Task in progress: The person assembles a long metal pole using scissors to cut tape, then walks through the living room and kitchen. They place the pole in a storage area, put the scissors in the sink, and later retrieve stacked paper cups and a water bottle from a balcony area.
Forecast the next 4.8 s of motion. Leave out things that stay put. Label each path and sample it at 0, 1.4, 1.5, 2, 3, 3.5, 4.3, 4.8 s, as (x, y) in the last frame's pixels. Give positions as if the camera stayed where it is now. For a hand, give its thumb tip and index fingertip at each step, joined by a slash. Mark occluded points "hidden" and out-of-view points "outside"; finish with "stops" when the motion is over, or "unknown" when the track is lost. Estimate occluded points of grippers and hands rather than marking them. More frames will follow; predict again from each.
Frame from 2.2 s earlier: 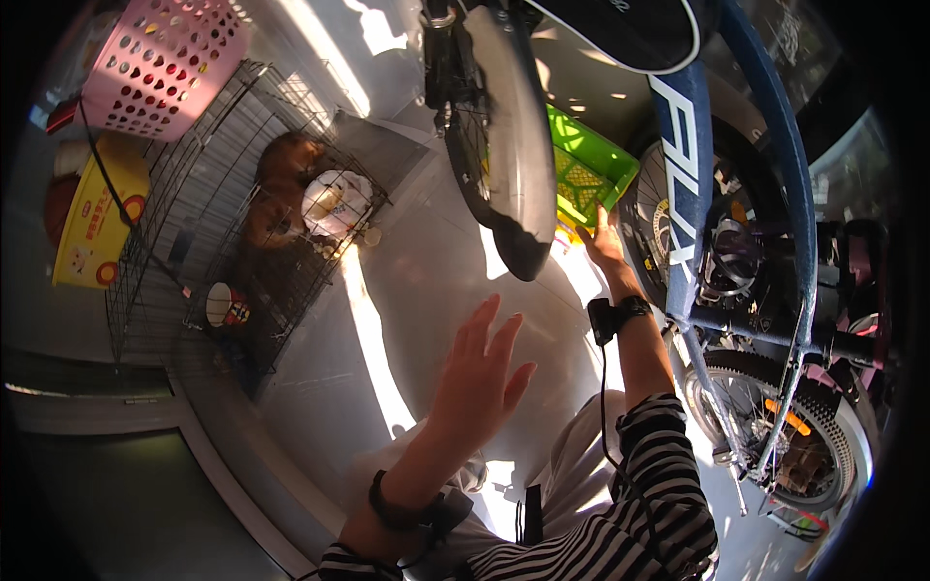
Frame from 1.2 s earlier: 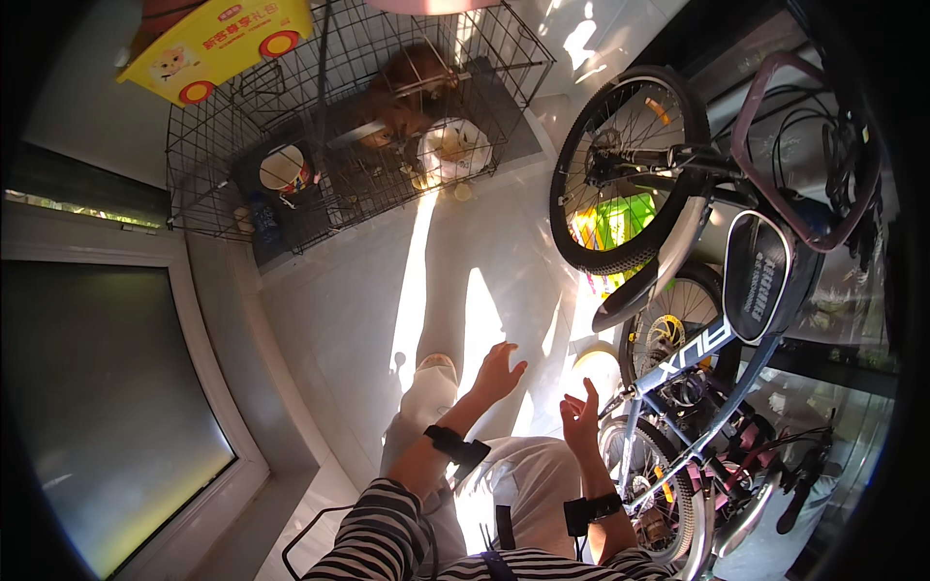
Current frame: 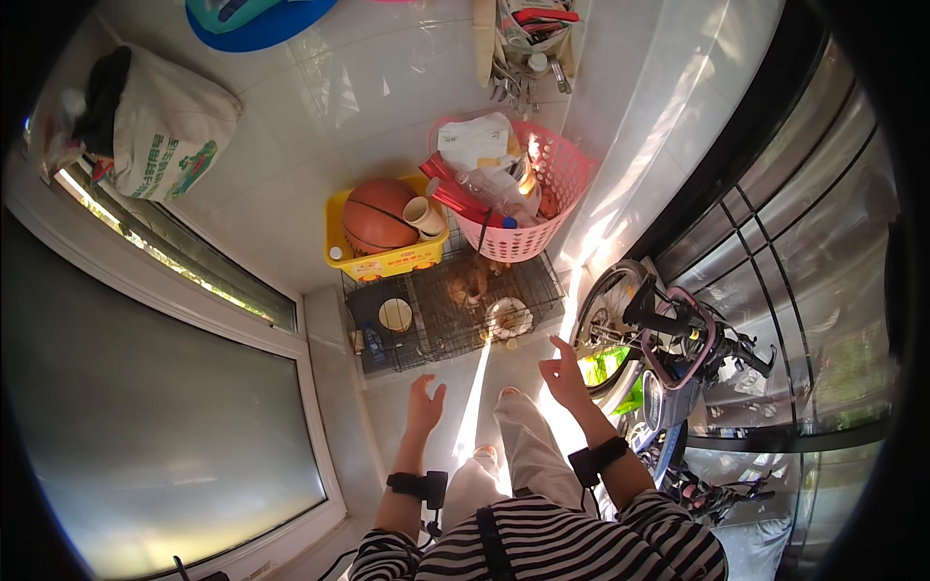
stack of paper cups: (423, 218) (421, 211) (418, 212) (439, 228) (450, 281) (448, 285) (379, 366) (295, 404)
left hand: (443, 387)/(433, 377) (416, 323)/(403, 315) (417, 334)/(404, 326) (407, 361)/(395, 356) (341, 254)/(330, 249) (326, 273)/(312, 269) (411, 389)/(371, 366) (322, 408)/(294, 407)
right hand: (541, 366)/(553, 339) (457, 238)/(450, 227) (422, 233)/(418, 225) (438, 245)/(446, 240) (466, 307)/(475, 296) (466, 311)/(474, 299) (402, 392)/(403, 377) (308, 375)/(304, 359)

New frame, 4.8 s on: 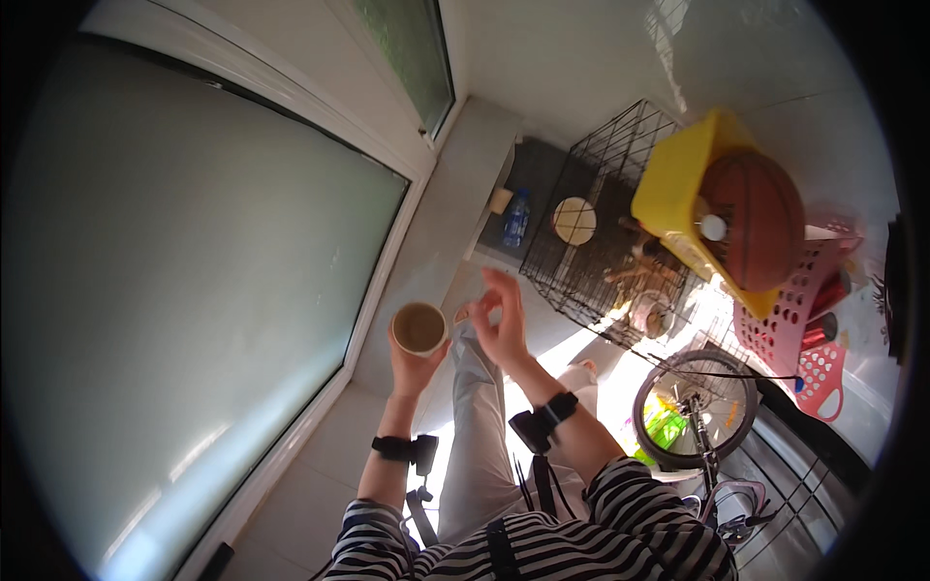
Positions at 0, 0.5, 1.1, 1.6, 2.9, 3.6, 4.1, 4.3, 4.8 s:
stack of paper cups: (418, 331) (422, 275) (437, 263) (436, 263) (402, 296) (436, 294) (593, 348) (624, 342) (691, 336)
single paper cup: (500, 200) (500, 200) (504, 206) (446, 242) hidden hidden hidden hidden hidden
blue-capped water bottle with blue label: (516, 219) (516, 219) (516, 219) (516, 219) (474, 257) (752, 347) (771, 270) (760, 265) (774, 308)
left hand: (449, 342)/(403, 310) (441, 287)/(398, 257) (452, 274)/(417, 249) (449, 273)/(417, 246) (430, 308)/(397, 279) (480, 340)/(416, 248) (607, 389)/(576, 291) (631, 384)/(614, 286) (678, 376)/(703, 285)
right hand: (473, 306)/(486, 280) (497, 246)/(511, 237) (504, 203)/(511, 193) (449, 253)/(447, 245) (448, 277)/(480, 265) (729, 336)/(763, 341) (748, 280)/(776, 283) (737, 278)/(768, 276) (756, 316)/(781, 297)

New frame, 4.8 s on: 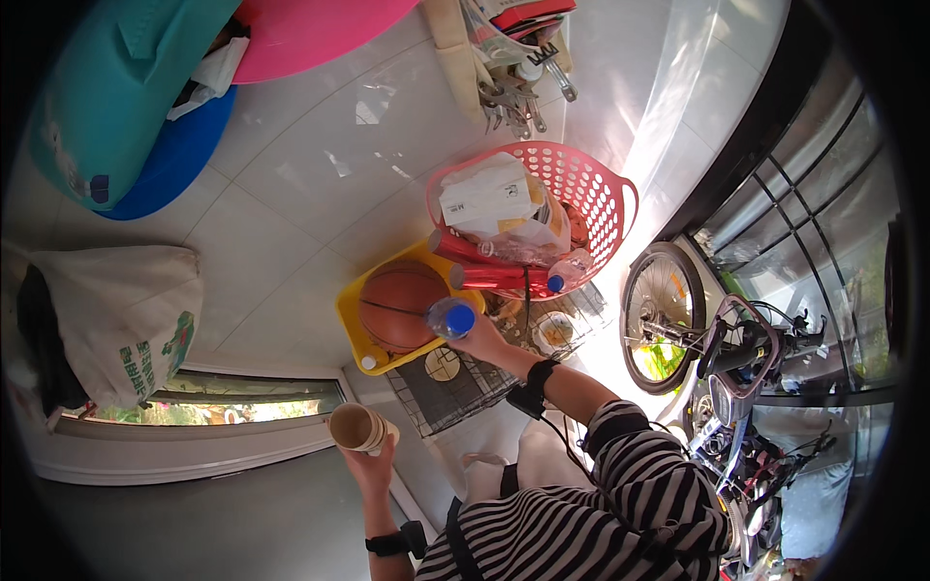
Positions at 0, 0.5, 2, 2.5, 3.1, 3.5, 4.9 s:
stack of paper cups: (360, 430) (372, 422) (359, 480) (349, 500) (352, 518) stops
blue-capped water bottle with blue label: (452, 318) (563, 213) (586, 241) stops
clear empty plastic bottle: (511, 247) (511, 247) (476, 310) (501, 382) (486, 398) (480, 400) (469, 405)
left hand: (392, 438)/(334, 419) (404, 428)/(356, 415) (391, 476)/(328, 485) (378, 498)/(324, 502) (377, 516)/(332, 521) stops
right hand: (449, 339)/(454, 303) (591, 198)/(574, 176) (484, 329)/(476, 293) (494, 393)/(492, 371) (475, 405)/(476, 387) (469, 409)/(475, 391) (446, 399)/(459, 405)

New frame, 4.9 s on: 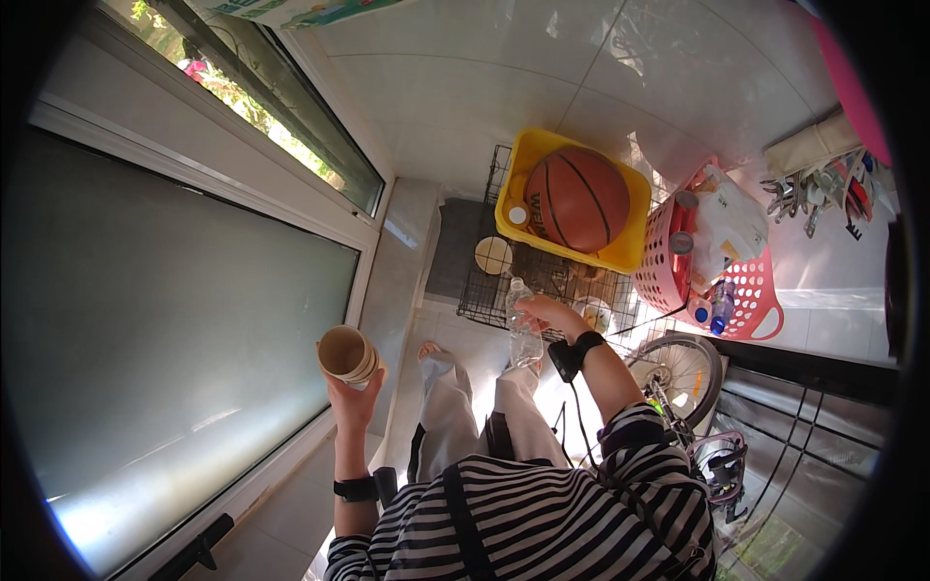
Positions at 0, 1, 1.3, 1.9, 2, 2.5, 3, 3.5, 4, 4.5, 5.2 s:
stack of paper cups: (349, 356) (437, 311) (522, 306) (611, 433) (613, 468) outside outside outside outside outside outside
clear empty plastic bottle: (523, 322) (592, 327) (631, 383) (551, 564) (536, 580) outside outside outside outside outside outside
left hand: (379, 372)/(319, 345) (468, 340)/(414, 289) (527, 345)/(519, 288) (588, 454)/(624, 419) (587, 487)/(625, 459) outside outside outside outside outside outside
right hand: (516, 302)/(517, 315) (585, 346)/(606, 323) (614, 401)/(640, 385) (541, 557)/(549, 569) (527, 575)/outside outside outside outside outside outside outside

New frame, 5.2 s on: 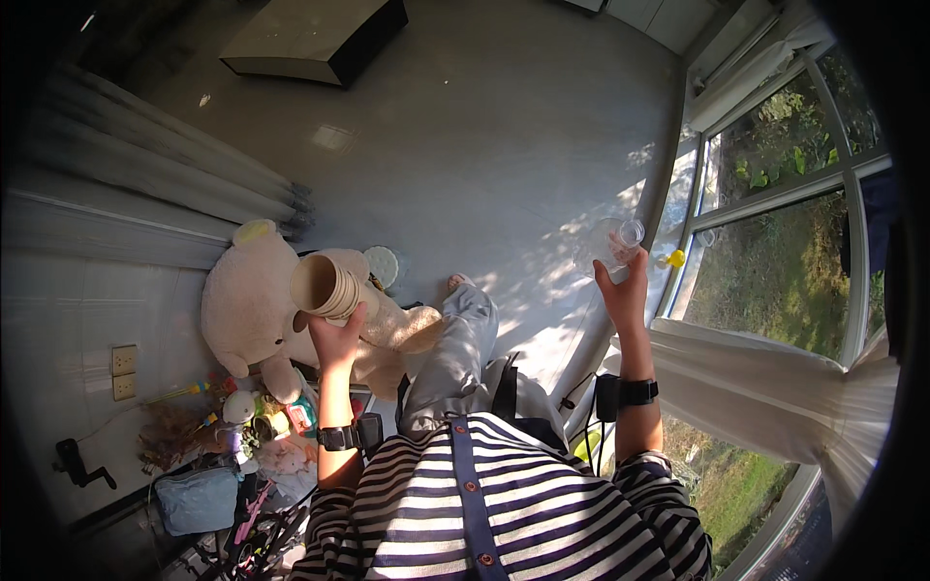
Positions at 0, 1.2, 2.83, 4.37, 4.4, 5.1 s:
stack of paper cups: (327, 289) (214, 84) (134, 85) (108, 97) stops
clear empty plastic bottle: (610, 244) outside (176, 33) (125, 68) stops
left hand: (365, 306)/(325, 279) (232, 74)/(208, 88) (139, 79)/(131, 89) (112, 93)/(107, 99) stops
right hand: (597, 264)/(622, 245) (312, 4)/outside (174, 38)/(177, 32) (126, 71)/(127, 67) stops

